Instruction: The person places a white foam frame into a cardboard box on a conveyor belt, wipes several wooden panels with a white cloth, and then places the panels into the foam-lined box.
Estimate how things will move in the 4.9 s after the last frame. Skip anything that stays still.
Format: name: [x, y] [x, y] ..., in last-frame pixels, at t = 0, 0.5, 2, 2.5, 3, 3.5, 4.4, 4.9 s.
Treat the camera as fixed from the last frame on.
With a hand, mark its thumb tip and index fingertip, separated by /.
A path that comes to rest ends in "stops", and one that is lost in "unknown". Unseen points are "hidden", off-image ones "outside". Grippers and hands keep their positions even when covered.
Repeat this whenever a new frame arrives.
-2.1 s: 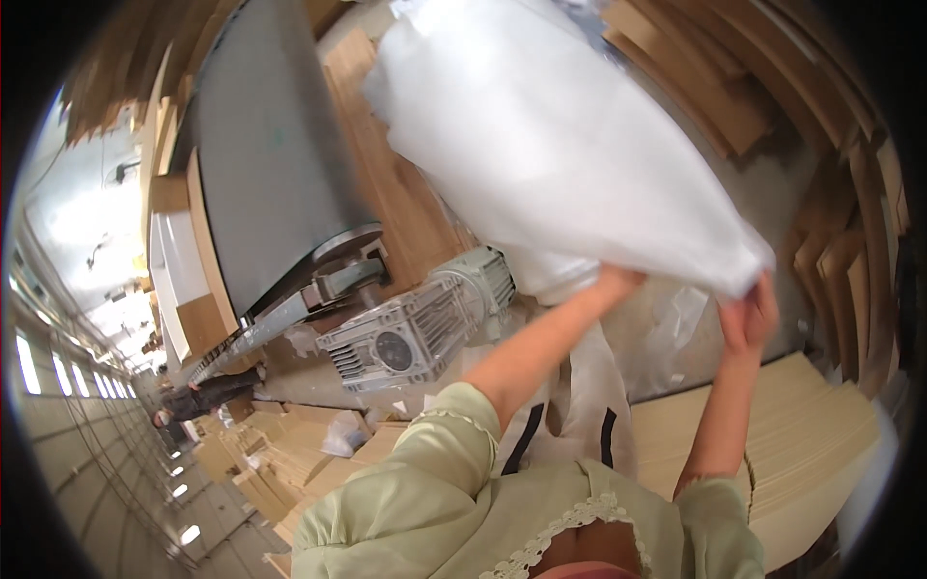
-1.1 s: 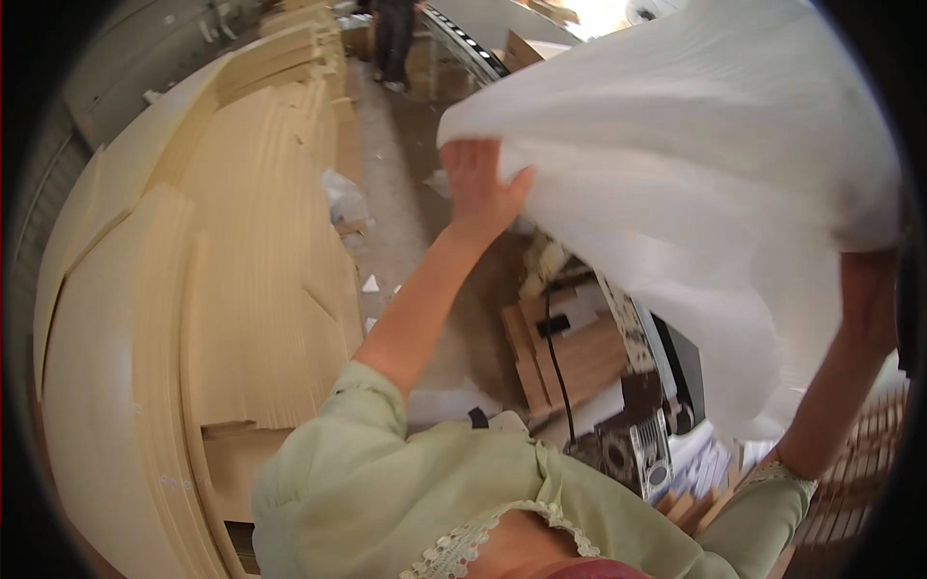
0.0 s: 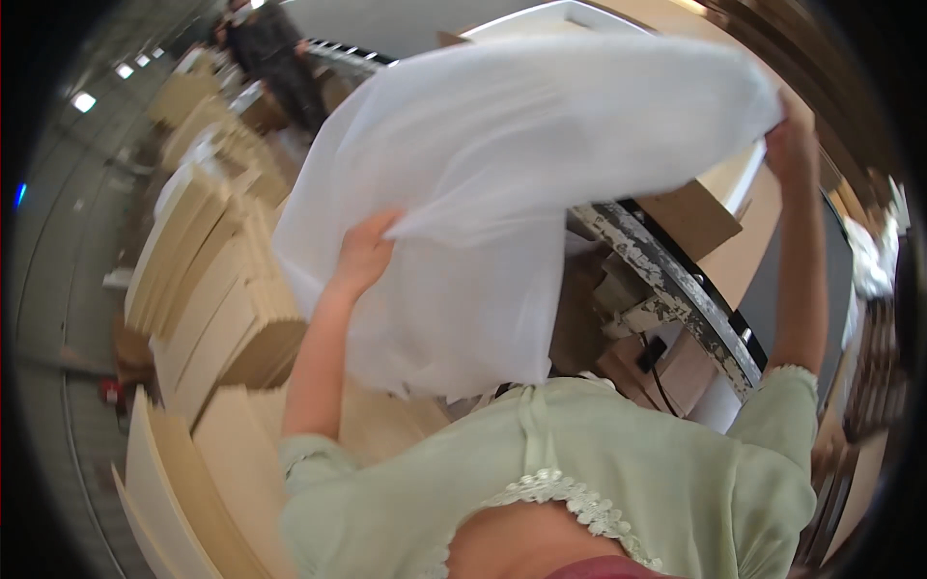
white foam wrapping sheet: [485, 181] [497, 38] [550, 113] [528, 71] [534, 69] [543, 82] [539, 88] [507, 134]
left hand: [397, 243]/[403, 226] outside [466, 42]/[473, 37] [448, 16]/[455, 9] [423, 19]/[432, 13] [507, 36]/[514, 33] [513, 89]/[512, 68] [440, 74]/[435, 74]
right hand: [784, 94]/[766, 88] [819, 71]/[825, 60] [643, 115]/[668, 106] [656, 121]/[661, 122] [713, 169]/[722, 183] [628, 100]/[615, 82] [644, 118]/[652, 106] [656, 121]/[661, 111]

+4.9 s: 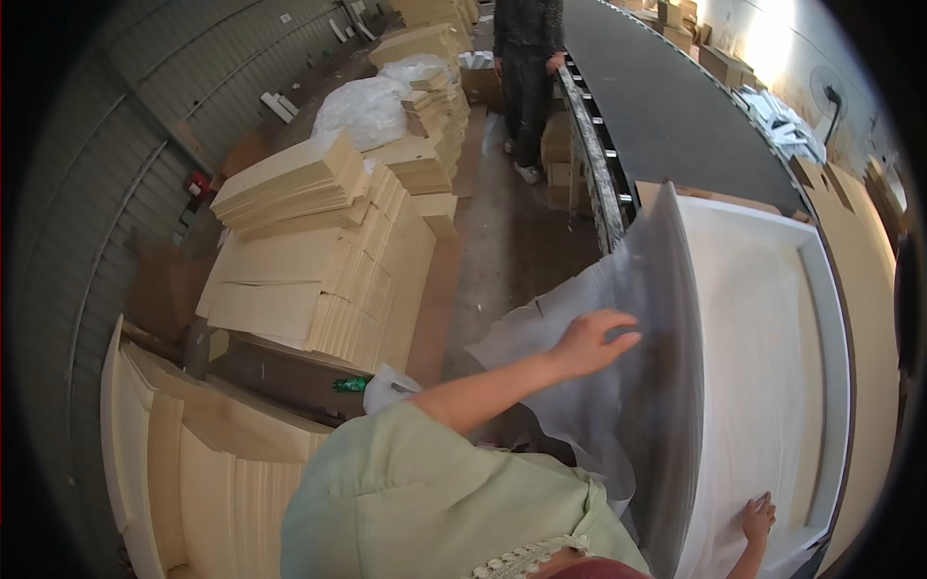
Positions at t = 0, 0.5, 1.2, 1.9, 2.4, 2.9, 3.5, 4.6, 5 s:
white foam wrapping sheet: [652, 376] [371, 389] stops
large light wooden panel: hidden [119, 446] [119, 446] [119, 446] [119, 446] [125, 453] [165, 483] [215, 418] [248, 416]
left hand: [632, 344]/[630, 327] [354, 359]/[351, 354] [141, 543]/[141, 547] [126, 491]/[127, 500] [138, 461]/[140, 470] [136, 556]/[139, 559] [154, 574]/outside [172, 570]/[173, 546] [154, 546]/[153, 524]
right hand: [756, 501]/[772, 491] [538, 222]/[532, 199] [212, 399]/[202, 394] [143, 424]/[143, 412] [128, 427]/[132, 413] [134, 482]/[125, 456] [165, 489]/[143, 474] [231, 344]/[239, 350] [253, 239]/[275, 251]

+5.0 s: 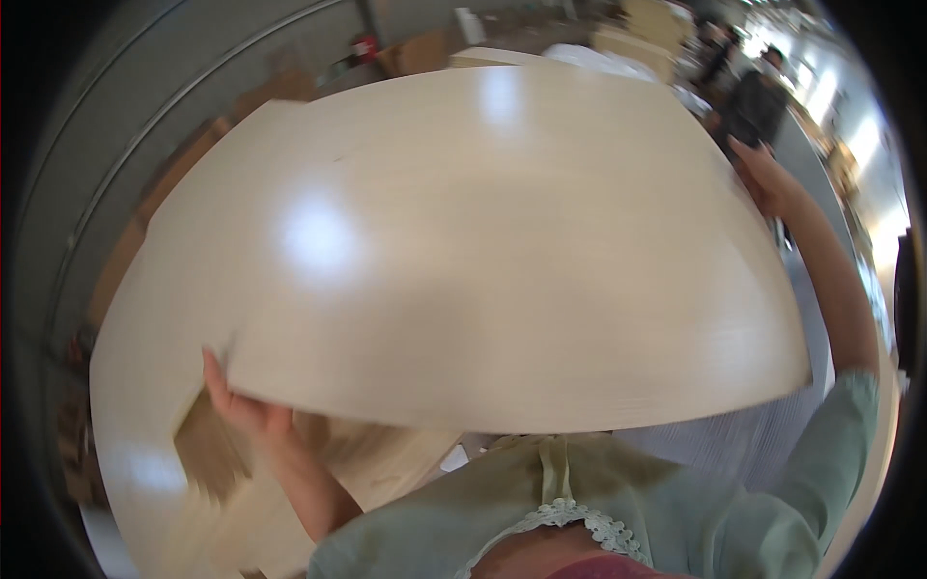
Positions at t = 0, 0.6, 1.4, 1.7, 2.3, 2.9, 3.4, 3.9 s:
white foam wrapping sheet: [724, 441] [724, 441] [724, 441] [724, 441] [724, 441] [724, 441] [812, 300] [819, 276]
large light wooden panel: [507, 253] [538, 260] [823, 354] [850, 348] [853, 360] [856, 334] [830, 350] [804, 346]
foam-lined cardboard box: hidden [827, 405] [827, 405] [827, 405] [827, 405] [827, 405] [803, 367] [790, 348]
left hand: [203, 361]/[229, 320] [297, 294]/[315, 262] [791, 223]/[797, 219] [827, 265]/[830, 271] [841, 304]/[839, 310] [844, 299]/[838, 301] [824, 293]/[820, 288] [829, 292]/[822, 290]
right hand: [725, 139]/[732, 161] [714, 214]/[714, 216] [835, 471]/[827, 479] [813, 525]/[806, 536] [810, 532]/[799, 543] [814, 432]/[820, 431] [788, 457]/[796, 461] [795, 447]/[804, 450]

